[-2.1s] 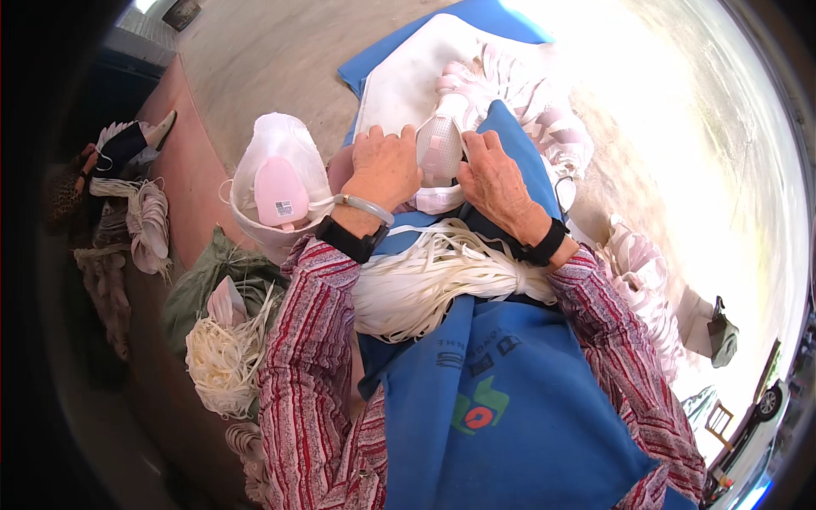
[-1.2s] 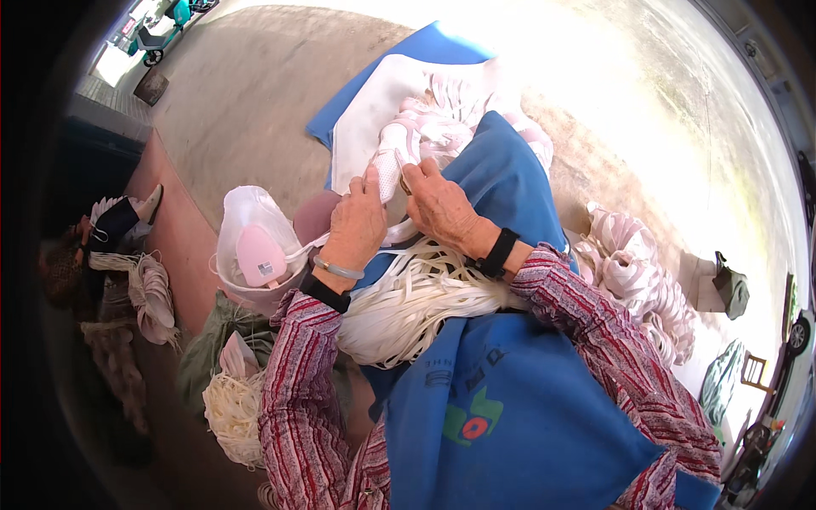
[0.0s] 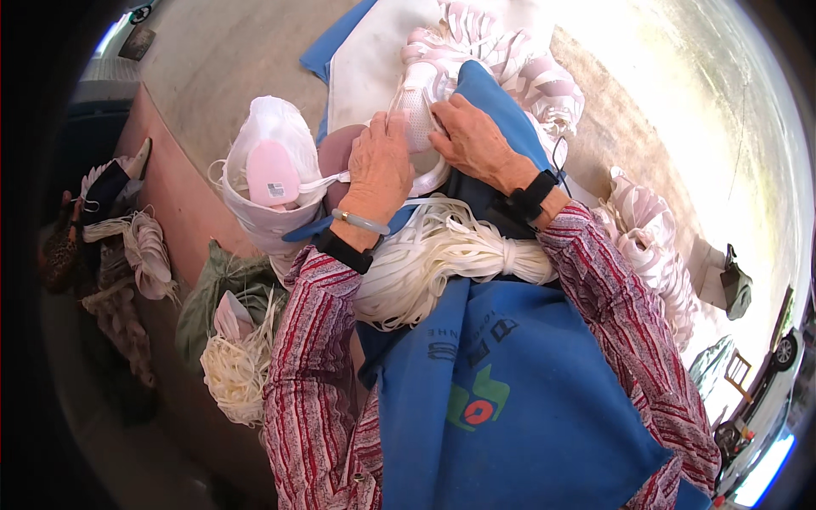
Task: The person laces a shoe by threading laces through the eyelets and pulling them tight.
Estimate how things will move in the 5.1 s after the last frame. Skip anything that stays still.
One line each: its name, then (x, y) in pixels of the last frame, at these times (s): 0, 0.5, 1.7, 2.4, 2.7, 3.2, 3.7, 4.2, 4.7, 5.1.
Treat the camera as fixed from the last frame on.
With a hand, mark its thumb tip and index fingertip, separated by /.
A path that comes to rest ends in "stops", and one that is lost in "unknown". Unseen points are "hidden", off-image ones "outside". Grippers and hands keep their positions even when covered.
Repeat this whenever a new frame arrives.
left hand: (406, 151)/(403, 115) (408, 148)/(397, 116) (399, 147)/(391, 135) (402, 157)/(391, 130) (413, 158)/(401, 146) (410, 157)/(401, 131) (409, 146)/(396, 123) (508, 263)/(516, 239) (515, 259)/(523, 234) (519, 257)/(522, 234)
right hand: (437, 133)/(439, 118) (430, 137)/(430, 118) (440, 144)/(432, 129) (440, 151)/(434, 143) (439, 152)/(436, 145) (442, 156)/(436, 146) (462, 147)/(457, 140) (579, 252)/(576, 247) (562, 255)/(558, 243) (562, 253)/(562, 243)

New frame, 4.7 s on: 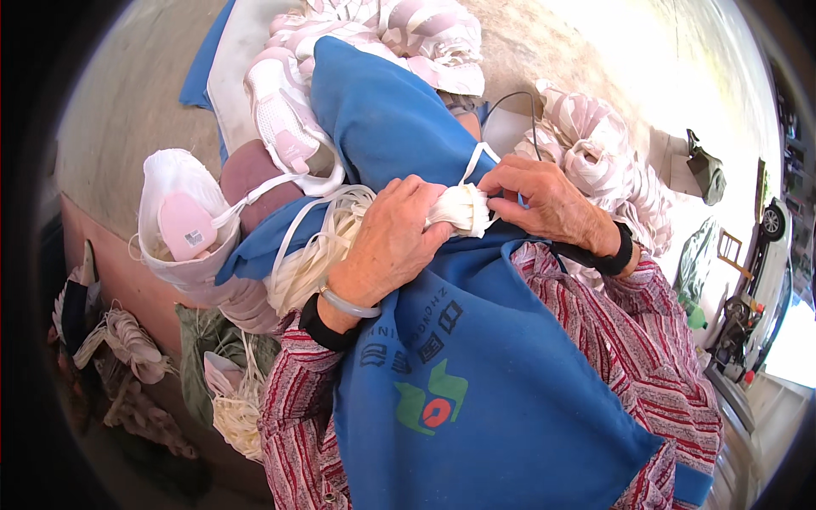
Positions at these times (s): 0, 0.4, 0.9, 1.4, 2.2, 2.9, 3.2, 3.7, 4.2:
flat white shoelace: hidden (485, 196) (493, 181) (545, 130) (268, 154) (309, 161) (297, 166) (272, 189) (267, 138)
left hand: (444, 227)/(443, 197) (447, 223)/(443, 196) (453, 226)/(452, 181) (454, 227)/(451, 183) (200, 125)/(292, 76) (136, 210)/(142, 201) (126, 215)/(137, 198) (131, 409)/(123, 398) (238, 267)/(235, 243)
right hand: (496, 205)/(487, 193) (496, 202)/(491, 191) (507, 178)/(503, 172) (602, 86)/(603, 94) (217, 81)/(227, 127) (397, 60)/(396, 66) (437, 91)/(444, 91) (458, 18)/(460, 21) (378, 126)/(377, 122)

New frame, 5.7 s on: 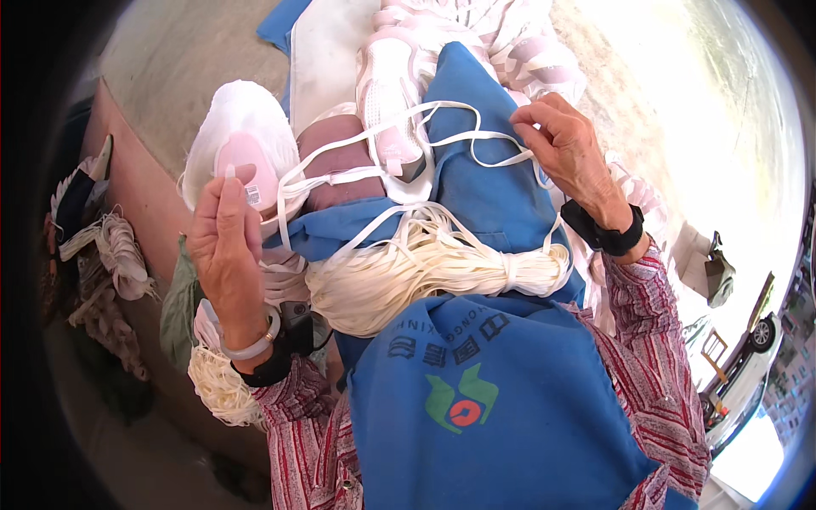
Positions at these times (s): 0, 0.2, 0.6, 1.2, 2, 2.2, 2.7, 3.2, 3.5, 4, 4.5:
flat white shoelace: (395, 120) (387, 123) (390, 122) (411, 114) (400, 126) (400, 126) (397, 127) (396, 127) (390, 130) (385, 131) (380, 132)
left hand: (244, 185)/(265, 172) (164, 192)/(184, 168) (314, 108)/(328, 104) (376, 114)/(357, 116) (379, 91)/(367, 84) (381, 90)/(374, 79) (382, 89)/(377, 84) (378, 91)/(372, 80) (376, 97)/(367, 88) (376, 91)/(372, 86) (335, 92)/(333, 88)
right hand: (517, 133)/(512, 127) (486, 128)/(487, 112) (475, 152)/(473, 147) (483, 160)/(475, 149) (413, 80)/(412, 79) (410, 86)/(412, 82) (412, 89)/(413, 83) (411, 84)/(407, 77) (405, 91)/(396, 71) (398, 86)/(392, 73) (396, 73)/(387, 64)

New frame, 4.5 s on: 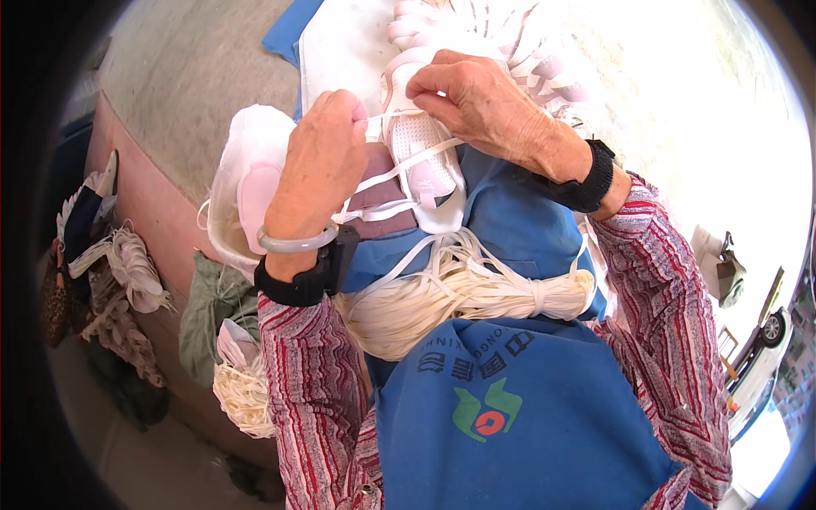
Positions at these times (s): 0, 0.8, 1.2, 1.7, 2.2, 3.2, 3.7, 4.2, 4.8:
white and pink shoe upper: (421, 140) (426, 180) (426, 180) (420, 145) (425, 139) (424, 134) (424, 134) (424, 134) (420, 140)
flat white shoelace: (411, 162) (380, 151) (393, 183) (293, 141) (231, 196) (336, 175) (544, 379) (424, 116) (415, 109)
left hand: (361, 118)/(359, 114) (346, 131)/(360, 121) (386, 144)/(408, 138) unknown
right hand: (425, 99)/(415, 89) (389, 130)/(382, 130) (391, 130)/(389, 130) (458, 127)/(450, 117) (462, 137)/(461, 125) (499, 141)/(449, 155) unknown

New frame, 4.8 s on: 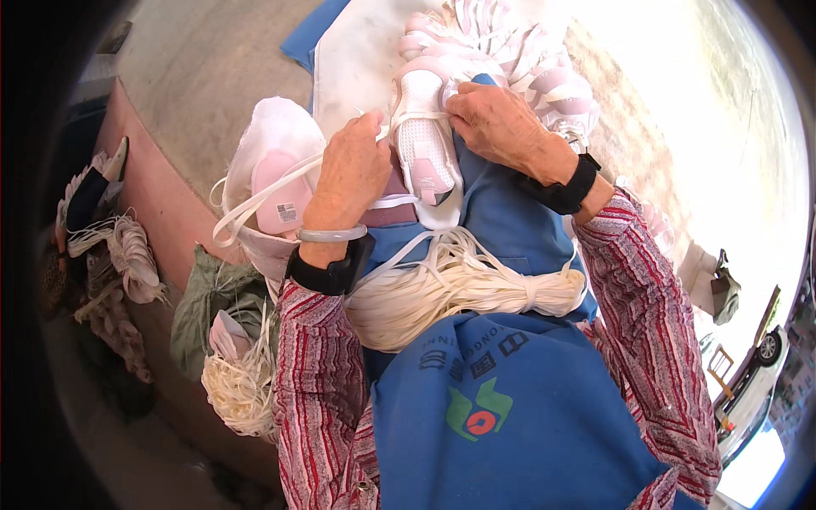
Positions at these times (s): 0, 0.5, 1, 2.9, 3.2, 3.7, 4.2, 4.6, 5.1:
white and pink shoe upper: (425, 143) (444, 170) (444, 170) (444, 170) (444, 170) (444, 170) (444, 170) (427, 138) (425, 141)
flat white shoelace: (421, 116) (425, 115) (426, 93) (772, 137) (624, 115) (452, 98) (427, 121) (421, 113) (418, 113)
left hand: (383, 132)/(381, 111) (352, 76)/(353, 66) (422, 106)/(439, 107) unknown
right hand: (456, 116)/(463, 115) (491, 69)/(472, 60) (446, 98)/(434, 92) unknown

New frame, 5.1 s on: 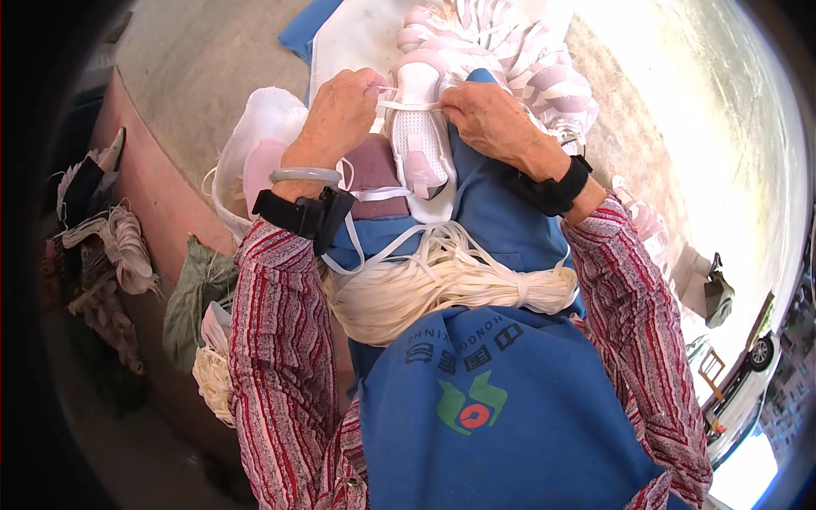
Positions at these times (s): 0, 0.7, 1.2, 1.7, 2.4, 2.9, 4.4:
left hand: (375, 86)/(374, 84) (380, 114)/(379, 118) (384, 113)/(378, 118) (384, 112)/(377, 117) (382, 107)/(383, 118) (387, 99)/(388, 109) (403, 116)/(391, 109)
right hand: (448, 108)/(449, 111) (447, 104)/(452, 107) (450, 104)/(455, 110) (451, 104)/(456, 111) (449, 104)/(454, 110) (450, 104)/(454, 112) (442, 130)/(453, 118)

